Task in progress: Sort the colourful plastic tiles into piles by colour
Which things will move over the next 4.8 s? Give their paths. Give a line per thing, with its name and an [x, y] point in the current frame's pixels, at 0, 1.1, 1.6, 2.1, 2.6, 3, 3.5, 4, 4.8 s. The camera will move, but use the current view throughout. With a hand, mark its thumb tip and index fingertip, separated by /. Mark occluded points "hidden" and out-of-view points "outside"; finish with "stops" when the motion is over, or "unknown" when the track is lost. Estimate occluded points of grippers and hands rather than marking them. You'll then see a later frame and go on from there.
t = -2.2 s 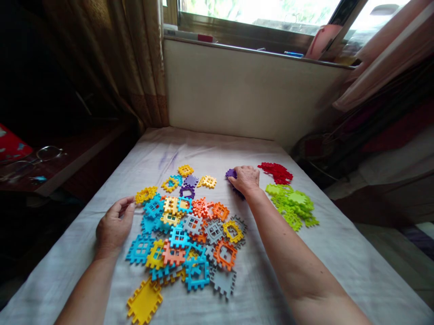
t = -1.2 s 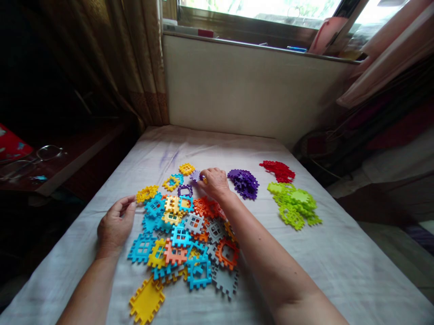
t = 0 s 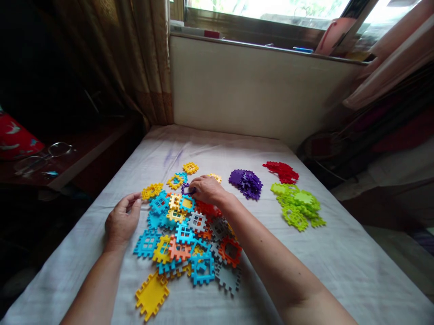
pile of purple tiles: [246, 183] [241, 168] [241, 159] [246, 164] stops
heap of mixed-colour tiles: [190, 230] [190, 230] [190, 230] [186, 229] [192, 236] [196, 245] [197, 236] [205, 225] [205, 224]
orange frame tile: [230, 251] [230, 251] [230, 251] [230, 251] [234, 250] [224, 248] [239, 243] [255, 238] [248, 232]
left hand: [139, 200]/[140, 196] [138, 201]/[138, 197] [138, 201]/[138, 197] [151, 204]/[151, 194] [169, 214]/[167, 199] [191, 238]/[185, 207] [186, 292]/[180, 244] [191, 241]/[182, 217] [190, 246]/[185, 224]
right hand: [193, 195]/[189, 192] [233, 174]/[238, 164] [235, 162]/[240, 154] [181, 174]/[183, 164] [221, 213]/[218, 205] [218, 244]/[221, 222] [214, 293]/[214, 245] [247, 237]/[243, 224] [253, 239]/[244, 232]

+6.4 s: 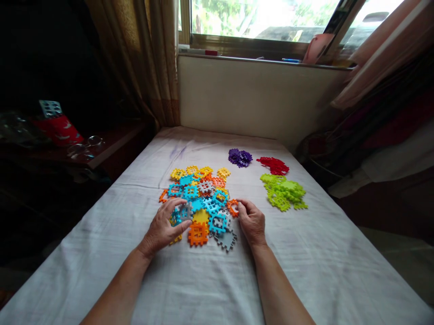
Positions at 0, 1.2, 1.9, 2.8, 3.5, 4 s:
grey window tile: [184, 213] [195, 213] [197, 212] [197, 214] [190, 191] [193, 193]
grey frame tile: hidden [230, 218] [229, 220] [232, 209] [241, 185] [237, 180]
left hand: [188, 220]/[185, 204] [196, 220]/[195, 203] [198, 219]/[195, 200] [197, 219]/[196, 201] [193, 195]/[188, 180] [195, 198]/[191, 179]
right hand: [240, 203]/[235, 201] [224, 219]/[222, 214] [226, 229]/[220, 214] [235, 211]/[237, 199] [242, 188]/[245, 183] [240, 179]/[237, 181]

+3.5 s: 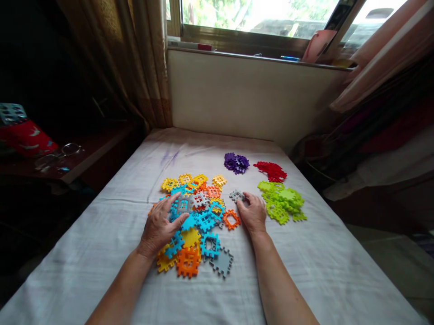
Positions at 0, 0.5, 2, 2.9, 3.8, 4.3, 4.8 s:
orange frame tile: [231, 219] [231, 219] [231, 219] [231, 219] [231, 219] [231, 219] [216, 198]
grey window tile: [183, 206] [186, 209] [238, 193] [238, 193] [238, 193] hidden hidden
solid grey tile: [222, 262] [222, 262] [222, 262] [210, 222] [214, 213] [242, 187] [239, 187]
left hand: [186, 214]/[179, 196] [188, 217]/[183, 196] [145, 197]/[141, 189] stops
right hand: [239, 199]/[242, 193] [237, 192]/[234, 193] [222, 221]/[227, 200] [205, 221]/[208, 218] [224, 210]/[221, 214] [250, 184]/[246, 188] [216, 199]/[222, 193]

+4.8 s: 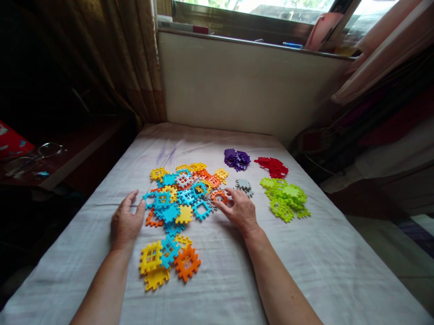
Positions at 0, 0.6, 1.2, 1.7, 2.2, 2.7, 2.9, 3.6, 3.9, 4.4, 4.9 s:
heap of mixed-colour tiles: [182, 209] [182, 209] [182, 209] [182, 209] [182, 209] [182, 209] [182, 209] [182, 209] [180, 210] [178, 213] [173, 215]
orange frame tile: [218, 198] [199, 230] stops
grey cut-out tile: hidden hidden [229, 204] [248, 188] [242, 186] hidden hidden hidden hidden hidden hidden
grey window tile: hidden [220, 199] [220, 199] [220, 199] [220, 199] [222, 197] [235, 190] [244, 193] stops
right hand: [219, 199]/[224, 192] [216, 206]/[216, 201] [224, 209]/[224, 211] [255, 187]/[253, 190] [242, 192]/[241, 194] [224, 201]/[224, 201] [237, 192]/[236, 201] [205, 197]/[209, 183] [200, 194]/[200, 184] [195, 203]/[192, 205] [201, 195]/[198, 189]

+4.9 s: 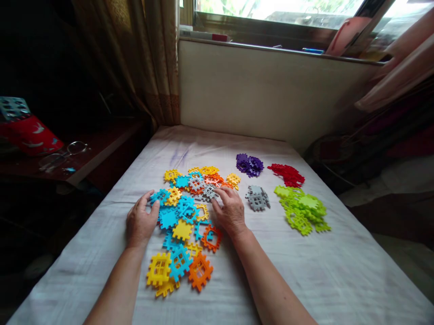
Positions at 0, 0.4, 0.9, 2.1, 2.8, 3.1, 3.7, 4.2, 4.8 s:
grey window tile: [210, 193] [213, 192] [253, 192] hidden hidden hidden hidden hidden hidden
solid grey tile: hidden hidden hidden [217, 193] [243, 188] stops
grey window tile: hidden hidden [210, 196] [210, 196] [210, 196] [210, 196] [210, 197] [258, 195] [258, 201]
right hand: [213, 200]/[210, 193] [217, 197]/[213, 194] [255, 188]/[254, 184] [220, 199]/[219, 198] [247, 180]/[246, 183] [237, 188]/[235, 188] [211, 204]/[213, 195] [254, 195]/[256, 189] [212, 203]/[213, 202]

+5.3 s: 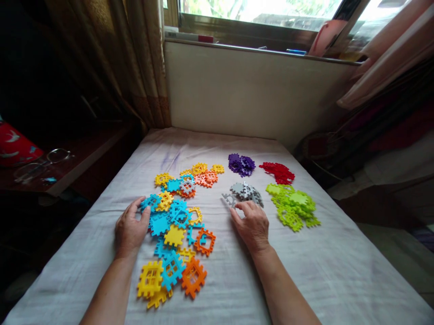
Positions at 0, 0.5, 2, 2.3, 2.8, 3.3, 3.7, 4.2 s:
heap of mixed-colour tiles: [177, 223] [177, 223] [177, 223] [177, 223] [177, 223] [177, 223] [176, 227] [175, 239]
grey window tile: [187, 186] [187, 186] [211, 187] [246, 197] hidden hidden hidden hidden
pile of grey tiles: [247, 194] [247, 194] [247, 194] [247, 194] [240, 187] [248, 192] [248, 192] [243, 191]
right hand: [232, 206]/[233, 209] [239, 207]/[241, 210] [213, 195]/[214, 185] [248, 203]/[250, 195] [233, 195]/[237, 186] [206, 173]/[211, 163] [182, 178]/[186, 176] [238, 186]/[245, 176]

